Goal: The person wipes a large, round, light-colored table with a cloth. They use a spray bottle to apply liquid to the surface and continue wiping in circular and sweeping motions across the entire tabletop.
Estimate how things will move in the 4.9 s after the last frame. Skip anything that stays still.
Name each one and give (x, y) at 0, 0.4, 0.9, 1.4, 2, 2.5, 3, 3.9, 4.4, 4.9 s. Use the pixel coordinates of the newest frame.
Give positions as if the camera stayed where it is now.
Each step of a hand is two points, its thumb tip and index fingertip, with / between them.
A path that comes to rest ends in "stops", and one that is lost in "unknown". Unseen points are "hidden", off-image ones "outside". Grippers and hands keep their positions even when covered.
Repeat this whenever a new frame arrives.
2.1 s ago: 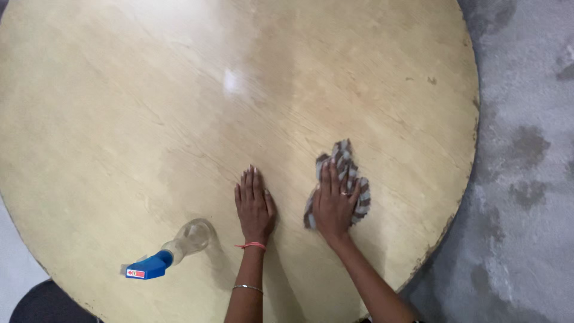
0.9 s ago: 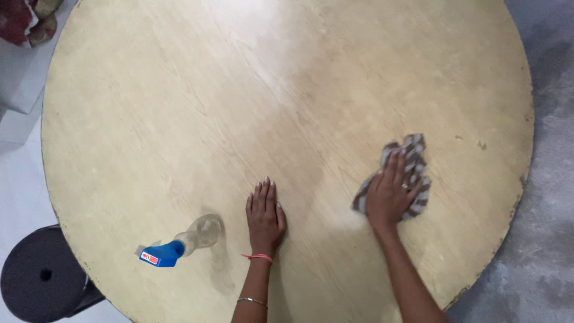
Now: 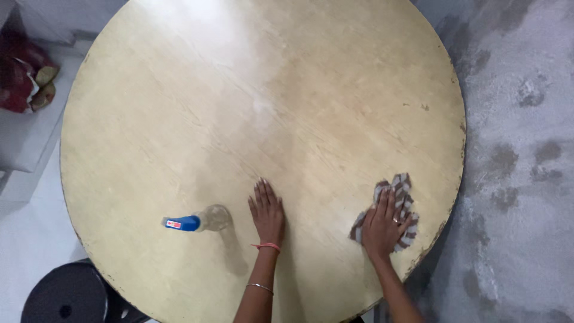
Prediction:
brown and grey striped cloth: (388, 214) (309, 228) (338, 268) (276, 254) (221, 278) (162, 193) (153, 190) (169, 118) (177, 152) (148, 131)
left hand: (279, 198)/(265, 181) (276, 231)/(263, 208) (262, 250)/(246, 224) (244, 267)/(237, 241) (184, 269)/(174, 246) (122, 202)/(114, 179) (144, 133)/(143, 111) (141, 127)/(143, 109) (139, 146)/(146, 127) (132, 90)/(135, 68)
right hand: (373, 206)/(386, 190) (291, 230)/(292, 208) (319, 260)/(331, 240) (261, 260)/(256, 237) (205, 293)/(195, 272) (148, 195)/(143, 177) (138, 189)/(145, 169) (155, 117)/(161, 98) (175, 141)/(191, 133) (138, 125)/(148, 108)

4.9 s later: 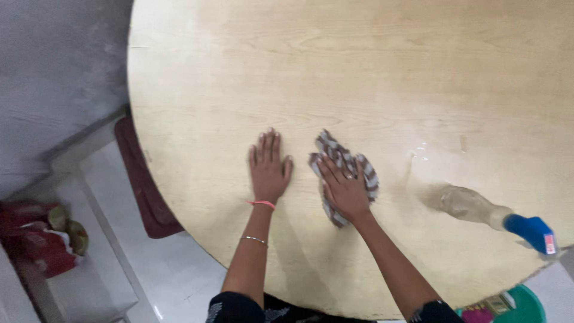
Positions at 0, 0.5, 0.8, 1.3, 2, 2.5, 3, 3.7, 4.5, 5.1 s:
brown and grey striped cloth: (344, 178) (412, 118) (374, 165) (453, 122) (426, 123) (448, 147) (386, 177) (400, 177) (351, 199) (283, 182)
clear spray bottle with blue nozzle: (493, 215) (493, 215) (493, 215) (493, 215) (493, 215) (493, 215) (493, 215) (493, 215) (340, 170) (217, 138)
left hand: (289, 156)/(277, 132) (290, 158)/(279, 134) (291, 155)/(279, 131) (293, 156)/(281, 133) (392, 122)/(399, 94) (393, 122)/(399, 95) (395, 130)/(396, 99) (514, 237)/(540, 200) (363, 181)/(350, 166) (229, 136)/(213, 114)
right hand: (325, 182)/(321, 158) (396, 113)/(409, 92) (355, 158)/(372, 140) (445, 105)/(470, 93) (408, 119)/(417, 96) (448, 128)/(478, 128) (364, 179)/(372, 156) (382, 184)/(395, 162) (325, 190)/(343, 168) (275, 181)/(277, 164)

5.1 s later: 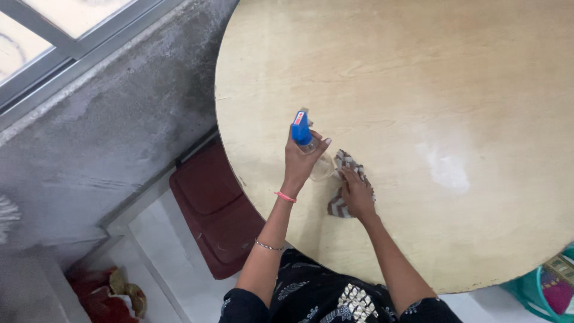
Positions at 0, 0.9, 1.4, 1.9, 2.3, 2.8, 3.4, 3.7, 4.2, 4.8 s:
brown and grey striped cloth: (352, 184) (350, 187) (351, 184) (346, 159) (351, 136) (354, 146) (356, 145) (356, 146) (360, 141) (378, 159)
clear spray bottle with blue nozzle: (310, 147) (293, 106) (294, 101) (289, 110) (273, 112) (261, 51) (329, 53) (321, 86) (282, 110) (368, 114)
left hand: (328, 141)/(311, 126) (310, 86)/(297, 85) (309, 78)/(297, 78) (302, 86)/(291, 84) (278, 90)/(273, 89) (265, 41)/(266, 42) (340, 47)/(337, 40) (327, 82)/(328, 79) (297, 94)/(288, 93) (387, 105)/(370, 94)
right hand: (345, 184)/(343, 169) (338, 190)/(338, 166) (337, 190)/(338, 166) (335, 162)/(329, 141) (342, 143)/(341, 124) (344, 155)/(346, 134) (347, 153)/(349, 135) (348, 153)/(348, 137) (351, 151)/(351, 131) (374, 168)/(379, 147)

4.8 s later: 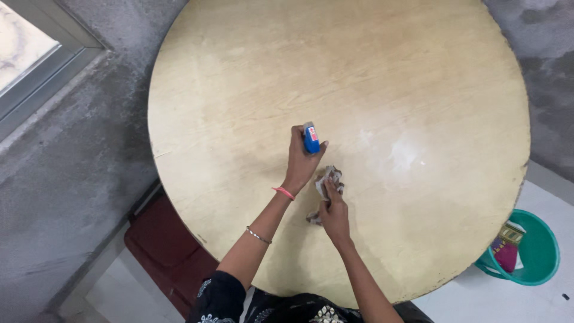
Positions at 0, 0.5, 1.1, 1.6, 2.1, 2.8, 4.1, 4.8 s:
brown and grey striped cloth: (328, 191) (336, 202) (308, 210) (238, 190) (236, 109) (198, 162) (199, 110) (240, 158)
clear spray bottle with blue nozzle: (309, 153) (356, 149) (376, 157) stops
left hand: (326, 143)/(308, 133) (371, 151)/(358, 134) (342, 164)/(322, 135) (188, 171)/(174, 154) (187, 167)/(163, 153) (174, 168)/(151, 156) (162, 170)/(145, 157) (204, 165)/(184, 147)
right hand: (326, 201)/(328, 179) (328, 218)/(329, 208) (307, 209)/(303, 194) (229, 208)/(214, 193) (222, 117)/(211, 100) (190, 183)/(168, 170) (184, 118)/(174, 100) (228, 171)/(215, 156)

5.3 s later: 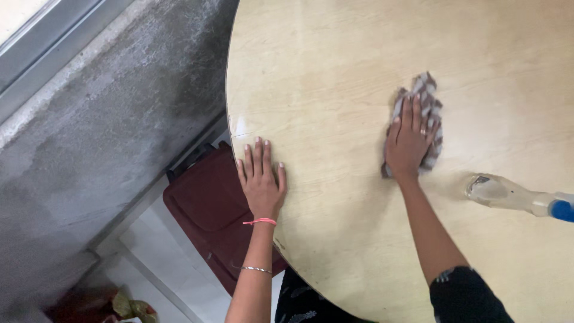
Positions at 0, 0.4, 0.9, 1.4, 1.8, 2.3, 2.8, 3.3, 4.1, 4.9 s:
brown and grey striped cloth: (414, 126) (361, 145) (463, 138) (438, 85) (492, 132) (402, 72) (448, 89) (398, 20) (363, 105) (349, 61)
left hand: (279, 164)/(266, 142) (278, 162)/(266, 140) (281, 164)/(270, 141) (382, 128)/(380, 96) (378, 127)/(372, 95) (374, 127)/(374, 93) (382, 122)/(373, 87) (383, 123)/(366, 87) (385, 122)/(366, 86) (209, 106)/(215, 86)
right hand: (397, 121)/(408, 98) (339, 149)/(336, 123) (453, 121)/(475, 104) (417, 85)/(417, 60) (483, 113)/(508, 104) (381, 69)/(382, 43) (425, 78)/(440, 56) (377, 18)/outside (341, 124)/(332, 95) (328, 62)/(329, 36)

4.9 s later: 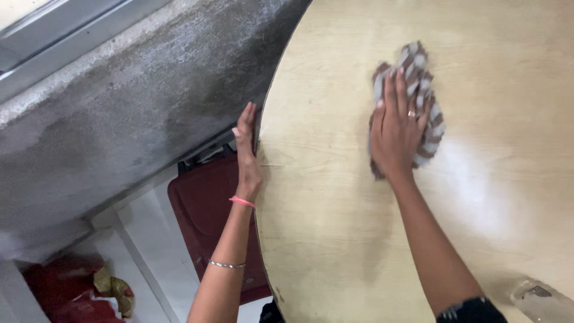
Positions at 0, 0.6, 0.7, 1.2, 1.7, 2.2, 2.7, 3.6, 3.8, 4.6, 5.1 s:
brown and grey striped cloth: (406, 109) (298, 105) (334, 65) (377, 132) (447, 6) (393, 56) outside outside outside outside outside
left hand: (237, 128)/(248, 101) (221, 126)/(244, 96) (237, 117)/(248, 91) (297, 124)/(272, 87) (356, 30)/outside (357, 34)/outside (355, 40)/outside outside outside outside outside
right hand: (381, 104)/(390, 76) (270, 109)/(255, 84) (303, 65)/(296, 35) (350, 131)/(360, 99) outside (368, 63)/(366, 26) outside outside outside outside outside

